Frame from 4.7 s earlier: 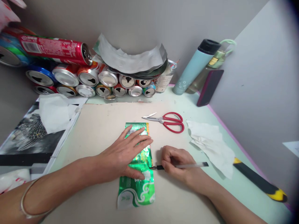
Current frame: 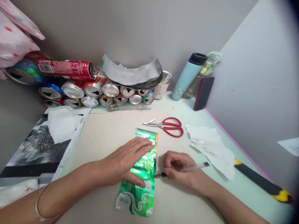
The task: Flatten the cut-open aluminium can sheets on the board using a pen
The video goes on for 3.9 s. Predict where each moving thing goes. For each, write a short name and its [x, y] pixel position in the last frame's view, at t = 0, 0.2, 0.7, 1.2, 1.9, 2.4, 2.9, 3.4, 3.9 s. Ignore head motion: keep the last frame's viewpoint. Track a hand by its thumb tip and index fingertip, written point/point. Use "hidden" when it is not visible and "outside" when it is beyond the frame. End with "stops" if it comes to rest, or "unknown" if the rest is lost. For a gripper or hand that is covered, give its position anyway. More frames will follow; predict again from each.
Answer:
green aluminium can sheet: [141, 170] [140, 172] [140, 172] [141, 170] [141, 176] [142, 178] [136, 190] [141, 179] [145, 180]
clear pen with black grip: [182, 170] [183, 162] [182, 171] [189, 172] [195, 160] [194, 153] [193, 143] [201, 181] [185, 176]
left hand: [143, 189]/[156, 148] [142, 190]/[158, 147] [147, 158]/[144, 159] [147, 178]/[159, 146] [140, 145]/[132, 159] [148, 157]/[166, 155] [158, 194]/[181, 164] [145, 192]/[160, 159] [157, 198]/[153, 152]
right hand: [162, 169]/[173, 172] [164, 161]/[164, 156] [167, 159]/[157, 152] [167, 162]/[157, 155] [173, 147]/[166, 151] outside/[129, 208] [171, 132]/[165, 117] [172, 162]/[166, 166] [161, 164]/[167, 171]

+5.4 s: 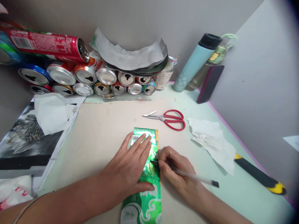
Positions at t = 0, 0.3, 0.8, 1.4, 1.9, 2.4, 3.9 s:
right hand: [160, 160]/[166, 169] [160, 160]/[165, 169] [160, 161]/[164, 169] [160, 162]/[165, 170] [159, 164]/[165, 171] [159, 163]/[166, 171] [160, 167]/[168, 175]

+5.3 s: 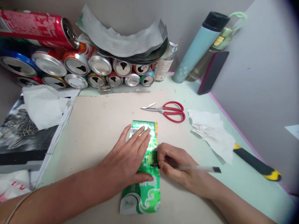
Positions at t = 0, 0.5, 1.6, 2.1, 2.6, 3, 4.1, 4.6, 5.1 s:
clear pen with black grip: [185, 167] [185, 167] [185, 167] [183, 167] [183, 168] [183, 167] [184, 165] [190, 151] [189, 153]
right hand: [160, 162]/[168, 167] [160, 164]/[170, 168] [159, 162]/[167, 167] [159, 159]/[165, 165] [158, 157]/[165, 164] [159, 155]/[166, 162] [160, 155]/[165, 161] [166, 142]/[172, 151] [165, 145]/[163, 148]

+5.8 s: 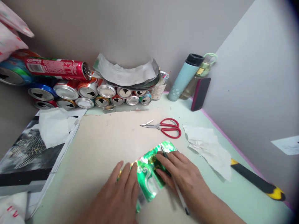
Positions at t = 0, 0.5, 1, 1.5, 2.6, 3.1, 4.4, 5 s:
green aluminium can sheet: [147, 174] [160, 180] [158, 178] stops
clear pen with black grip: [175, 180] [181, 177] [179, 177] [176, 176] [176, 178] [176, 180] [176, 178] [176, 176]
left hand: [144, 206]/[139, 176] [151, 209]/[154, 193] [153, 211]/[155, 190] [151, 209]/[155, 188] stops
right hand: [158, 166]/[154, 160] [165, 165]/[155, 154] [158, 166]/[161, 171] [157, 166]/[159, 172] [157, 167]/[159, 174] [157, 169]/[161, 177] [157, 168]/[161, 176] [156, 164]/[159, 171]

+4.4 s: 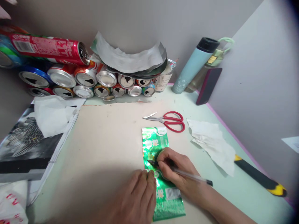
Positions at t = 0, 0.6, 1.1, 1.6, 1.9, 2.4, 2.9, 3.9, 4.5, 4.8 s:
clear pen with black grip: [179, 172] [180, 170] [180, 170] [187, 166] [186, 167] [184, 169] [185, 171] [186, 171] [187, 165] [188, 165]
left hand: [151, 202]/[155, 182] [152, 201]/[155, 182] [151, 200]/[155, 183] [156, 197]/[156, 188] [159, 200]/[156, 183] [157, 202]/[158, 184] [158, 200]/[157, 184] [156, 202]/[158, 184] [159, 208]/[159, 185] [157, 202]/[158, 185]
right hand: [160, 162]/[163, 169] [159, 157]/[161, 164] [160, 161]/[164, 169] [166, 153]/[169, 162] [167, 153]/[169, 162] [163, 155]/[167, 165] [166, 154]/[169, 166] [167, 153]/[170, 164] [168, 152]/[171, 161] [169, 151]/[171, 160]

